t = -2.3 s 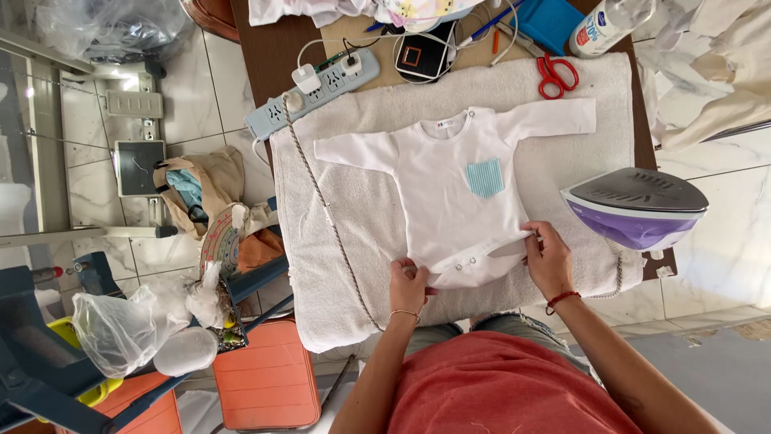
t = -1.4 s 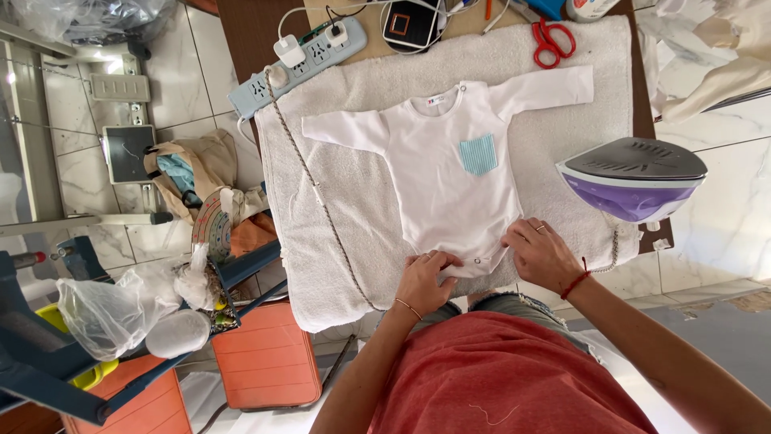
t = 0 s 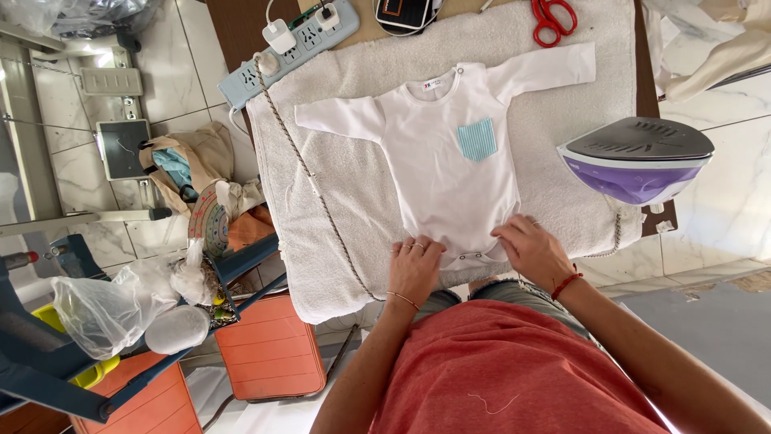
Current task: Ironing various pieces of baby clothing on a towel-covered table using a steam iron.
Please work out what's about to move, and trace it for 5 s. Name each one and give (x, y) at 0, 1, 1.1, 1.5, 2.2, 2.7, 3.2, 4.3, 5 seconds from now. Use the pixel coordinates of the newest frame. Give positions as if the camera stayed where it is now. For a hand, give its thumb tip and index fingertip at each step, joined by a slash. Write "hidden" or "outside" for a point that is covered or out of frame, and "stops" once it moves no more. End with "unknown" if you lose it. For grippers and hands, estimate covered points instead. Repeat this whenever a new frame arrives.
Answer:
purple and white steam iron: (636, 162) (636, 162) (636, 162) (636, 162) (634, 167) (488, 180) (461, 179) (449, 186) (405, 188)
left hand: (441, 254)/(442, 250) (433, 245)/(425, 244) (441, 241)/(429, 240) (464, 206)/(444, 171) (399, 237)/(396, 231) (406, 228)/(397, 232) (405, 230)/(397, 231) stops
right hand: (498, 238)/(493, 237) (527, 202)/(523, 206) (522, 207)/(520, 208) (462, 203)/(461, 171) (613, 196)/(636, 195) (494, 182)/(510, 186) (457, 170)/(480, 188) (443, 179)/(463, 193) (391, 189)/(417, 193)

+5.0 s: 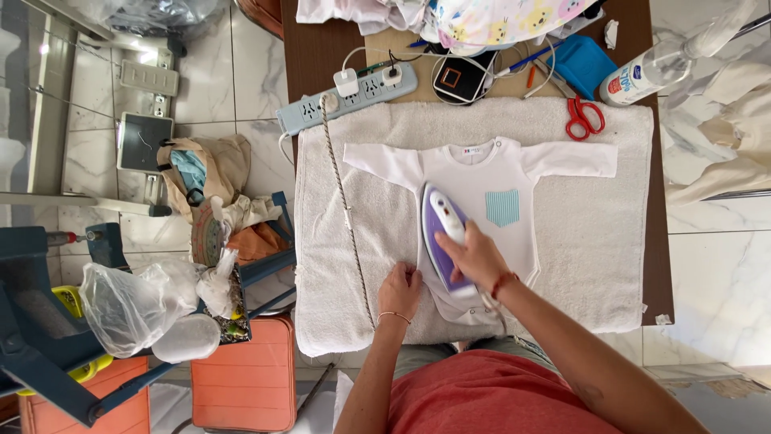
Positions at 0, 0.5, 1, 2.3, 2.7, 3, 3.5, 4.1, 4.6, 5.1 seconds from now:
purple and white steam iron: (448, 239) (446, 209) (449, 197) (457, 246) (505, 226) (494, 266) (487, 275) (521, 211) (523, 225) (526, 217)
left hand: (420, 274)/(414, 276) (418, 276)/(413, 276) (419, 275)/(413, 275) (422, 275)/(415, 276) (423, 276)/(416, 277) (422, 278)/(415, 278) (404, 272)/(402, 268) stops
right hand: (432, 236)/(451, 244) (430, 204)/(447, 214) (434, 190)/(453, 201) (441, 247)/(462, 253) (495, 237)/(522, 239) (485, 286)/(508, 276) (479, 297)/(498, 287) (525, 198)/(519, 218) (531, 214)/(528, 236) (527, 196)/(525, 224)

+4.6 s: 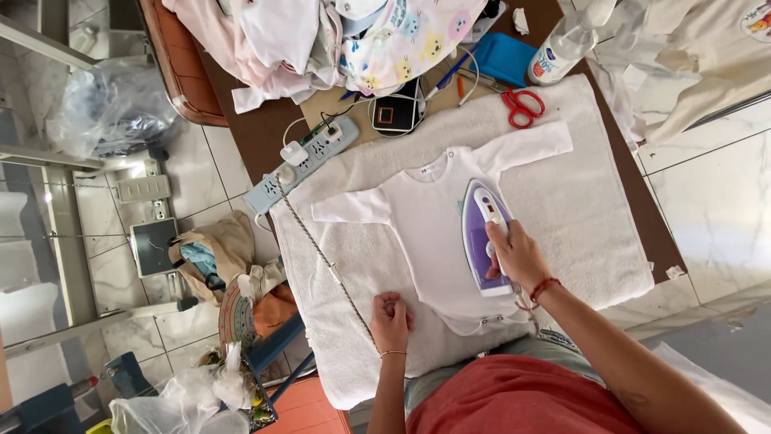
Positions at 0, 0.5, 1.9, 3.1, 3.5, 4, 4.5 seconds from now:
white baby bodysuit with teal pocket: (451, 236) (451, 236) (451, 236) (464, 243) (442, 283) (415, 289) (415, 285)
purple and white steam iron: (488, 235) (485, 227) (445, 267) (517, 216) (607, 251) (615, 236) (615, 236)
left hand: (399, 306)/(399, 301) (402, 305)/(400, 300) (401, 303)/(399, 298) (444, 293)/(419, 286) (404, 333)/(397, 333) (482, 264)/(490, 244) (477, 265)/(490, 226)
right hand: (489, 224)/(496, 244) (476, 211)/(488, 235) (431, 273)/(450, 281) (505, 221)/(530, 225) (612, 238)/(623, 262) (536, 220)/(531, 198) (542, 224)/(530, 205)

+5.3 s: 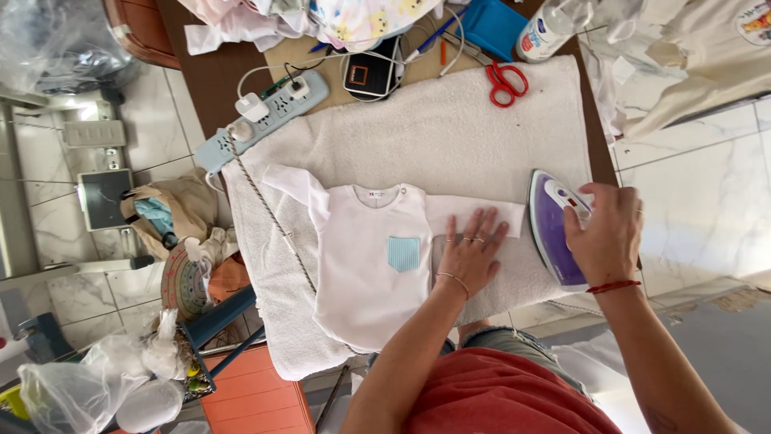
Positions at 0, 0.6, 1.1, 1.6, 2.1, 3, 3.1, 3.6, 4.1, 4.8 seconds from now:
white baby bodysuit with teal pocket: (376, 263) (388, 271) (388, 271) (388, 271) (388, 271) (388, 271) (388, 271) (364, 272) (419, 295) (425, 289)
purple and white steam iron: (561, 227) (502, 229) (478, 221) (447, 212) (452, 210) (508, 192) (514, 197) (530, 168) (528, 173) (463, 207)
left hand: (500, 263)/(507, 223) (424, 196)/(411, 190) (408, 190)/(394, 192) (409, 188)/(396, 191) (408, 189)/(395, 191) (409, 192)/(395, 192) (409, 188)/(395, 190) (433, 214)/(417, 205) (486, 283)/(487, 263) (388, 202)/(392, 189)
right hand: (570, 210)/(583, 191) (479, 235)/(485, 212) (452, 221)/(460, 193) (419, 197)/(438, 177) (429, 188)/(449, 173) (492, 168)/(514, 160) (503, 174)/(526, 168) (518, 140)/(539, 129) (511, 145)/(532, 131) (445, 232)/(434, 208)

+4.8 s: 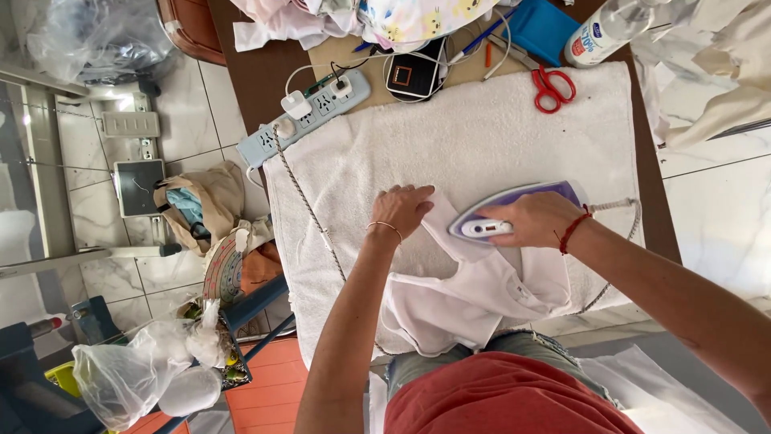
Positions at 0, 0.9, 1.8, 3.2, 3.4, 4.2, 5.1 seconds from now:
white baby bodysuit with teal pocket: (467, 295) (450, 296) (450, 296) (459, 291) (463, 290) (453, 246) (439, 266)
purple and white steam iron: (512, 215) (466, 202) (453, 229) (519, 143) (545, 159) stops
left hand: (429, 205)/(433, 192) (393, 203)/(394, 185) (380, 209)/(382, 190) (431, 212)/(410, 202) (464, 222)/(449, 211) (397, 286)/(399, 293) (411, 298)/(403, 289)
right hand: (494, 239)/(480, 214) (450, 223)/(435, 195) (434, 261)/(418, 236) (492, 149)/(513, 94) (470, 219)/(478, 135) unknown

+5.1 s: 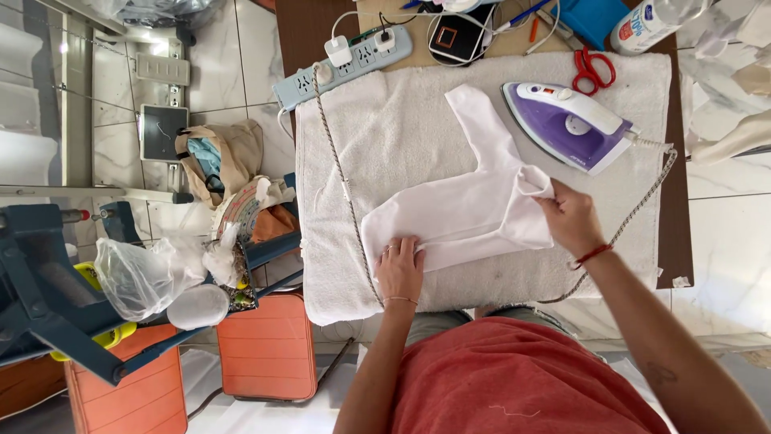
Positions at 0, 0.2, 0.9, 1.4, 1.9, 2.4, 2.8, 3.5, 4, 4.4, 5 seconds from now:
purple and white steam iron: (569, 125) (569, 125) (569, 125) (569, 125) (569, 125) (569, 125) (569, 125) (569, 125) (554, 109) (556, 134) (502, 181)
left hand: (422, 251)/(416, 241) (432, 254)/(433, 239) (457, 240)/(445, 228) (485, 267)/(483, 235) (440, 297)/(423, 255) (458, 256)/(453, 250) (478, 257)/(469, 249) (412, 206)/(401, 194) (392, 196)/(382, 198) (378, 206)/(369, 219) (375, 208)/(372, 212)
right hand: (531, 194)/(533, 185) (523, 190)/(525, 181) (540, 237)/(524, 231) (503, 262)/(500, 229) (514, 253)/(507, 229) (480, 245)/(488, 237) (518, 282)/(530, 282) (495, 156)/(501, 143) (551, 115)/(577, 75) (540, 148)/(546, 112) (485, 206)/(479, 178)

